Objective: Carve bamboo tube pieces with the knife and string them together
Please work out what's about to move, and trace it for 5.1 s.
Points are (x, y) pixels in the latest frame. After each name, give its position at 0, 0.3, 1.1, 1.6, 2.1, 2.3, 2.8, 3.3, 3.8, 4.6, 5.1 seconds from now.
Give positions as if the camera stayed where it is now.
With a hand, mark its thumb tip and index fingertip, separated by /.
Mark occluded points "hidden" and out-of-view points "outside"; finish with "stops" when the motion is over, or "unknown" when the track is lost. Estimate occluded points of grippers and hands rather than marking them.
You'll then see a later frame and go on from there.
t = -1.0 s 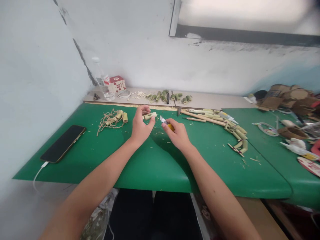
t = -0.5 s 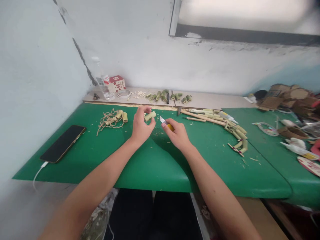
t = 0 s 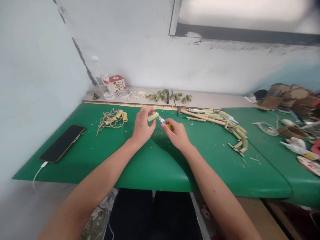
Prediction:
short green bamboo tube: (153, 117) (155, 119) (155, 119) (157, 119) (158, 122) (158, 122) (158, 122) (159, 122) (164, 117) (159, 117) (156, 119)
yellow utility knife: (167, 125) (165, 125) (166, 124) (169, 122) (171, 122) (171, 122) (172, 123) (172, 124) (178, 121) (170, 124) (165, 127)
left hand: (152, 119)/(155, 111) (154, 121)/(158, 112) (156, 119)/(158, 112) (158, 121)/(158, 111) (160, 122)/(159, 112) (160, 123)/(159, 113) (159, 124)/(161, 113) (160, 124)/(161, 114) (159, 121)/(156, 112) (158, 116)/(155, 115) (157, 114)/(156, 118)
right hand: (161, 124)/(163, 127) (159, 125)/(160, 128) (161, 123)/(163, 128) (164, 120)/(165, 126) (164, 120)/(166, 122) (163, 121)/(164, 121) (164, 123)/(165, 123) (164, 123)/(164, 123) (168, 119)/(170, 121) (162, 124)/(163, 126) (156, 127)/(163, 132)

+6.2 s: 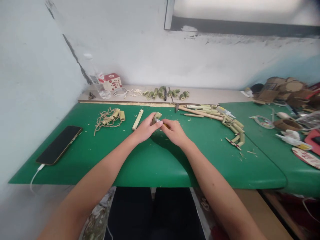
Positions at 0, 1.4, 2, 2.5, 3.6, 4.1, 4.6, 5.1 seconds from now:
left hand: (164, 122)/(161, 118) (162, 122)/(159, 116) (162, 121)/(159, 117) (162, 121)/(158, 120) (162, 122)/(160, 117) (163, 122)/(160, 118) (163, 120)/(159, 120) (163, 120)/(159, 111)

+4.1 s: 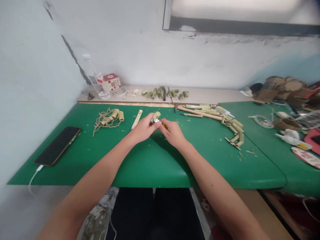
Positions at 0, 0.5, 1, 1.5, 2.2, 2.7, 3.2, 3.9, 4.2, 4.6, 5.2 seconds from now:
left hand: (161, 122)/(159, 119) (162, 120)/(158, 121) (162, 121)/(158, 111) (163, 122)/(161, 110) (163, 121)/(160, 115) (163, 122)/(160, 114) (163, 122)/(161, 112) (163, 122)/(161, 114) stops

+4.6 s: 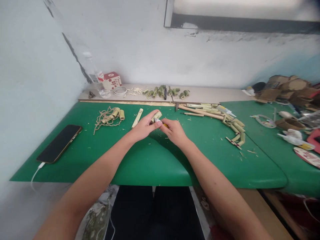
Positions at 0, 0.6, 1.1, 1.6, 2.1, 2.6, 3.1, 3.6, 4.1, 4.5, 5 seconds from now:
yellow utility knife: (165, 125) (165, 122) (167, 120) (173, 119) (174, 118) (173, 118) (171, 119) (170, 119) (163, 123) stops
left hand: (163, 122)/(161, 112) (163, 119)/(160, 115) (163, 118)/(160, 113) (161, 120)/(163, 117) (158, 122)/(162, 116) (157, 124)/(161, 117) (159, 122)/(161, 118) (158, 117)/(159, 116) (159, 121)/(158, 113) (161, 120)/(160, 114) (161, 120)/(161, 112)
right hand: (158, 124)/(163, 130) (158, 122)/(164, 128) (160, 117)/(164, 125) (162, 114)/(164, 117) (164, 116)/(166, 119) (162, 116)/(164, 119) (159, 117)/(162, 121) (162, 118)/(162, 119) (156, 120)/(163, 129) stops

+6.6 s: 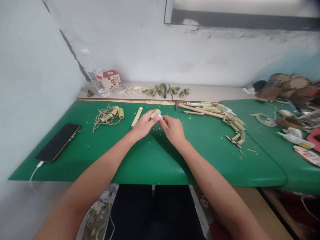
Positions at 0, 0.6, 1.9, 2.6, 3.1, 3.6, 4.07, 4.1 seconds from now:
yellow utility knife: (164, 120) (171, 115) (172, 117) (163, 120) (163, 121) (171, 114) (163, 119) (164, 120)
right hand: (157, 117)/(165, 126) (164, 111)/(168, 121) (166, 117)/(167, 119) (158, 116)/(163, 127) (158, 117)/(163, 128) (168, 109)/(172, 121) (158, 116)/(165, 127) (158, 117)/(165, 127)

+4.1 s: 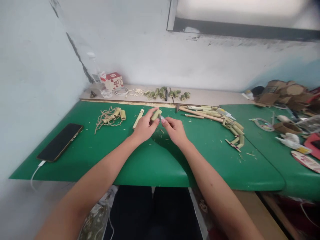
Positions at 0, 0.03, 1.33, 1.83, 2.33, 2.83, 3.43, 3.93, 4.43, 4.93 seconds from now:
yellow utility knife: (165, 121) (165, 122) (165, 122) (163, 123) (163, 123) (174, 116) (177, 115) (172, 116) (168, 117) (172, 114)
left hand: (160, 119)/(159, 109) (160, 119)/(159, 109) (158, 118)/(159, 110) (156, 118)/(160, 111) (156, 118)/(159, 111) (156, 118)/(160, 110) (155, 117)/(154, 112) (155, 116)/(155, 113) (158, 120)/(154, 116) (159, 120)/(157, 117)
right hand: (160, 119)/(166, 129) (160, 119)/(166, 129) (160, 120)/(166, 129) (158, 121)/(165, 130) (158, 121)/(165, 130) (172, 111)/(173, 122) (171, 115)/(173, 112) (168, 118)/(169, 110) (164, 120)/(163, 111) (170, 117)/(166, 109)

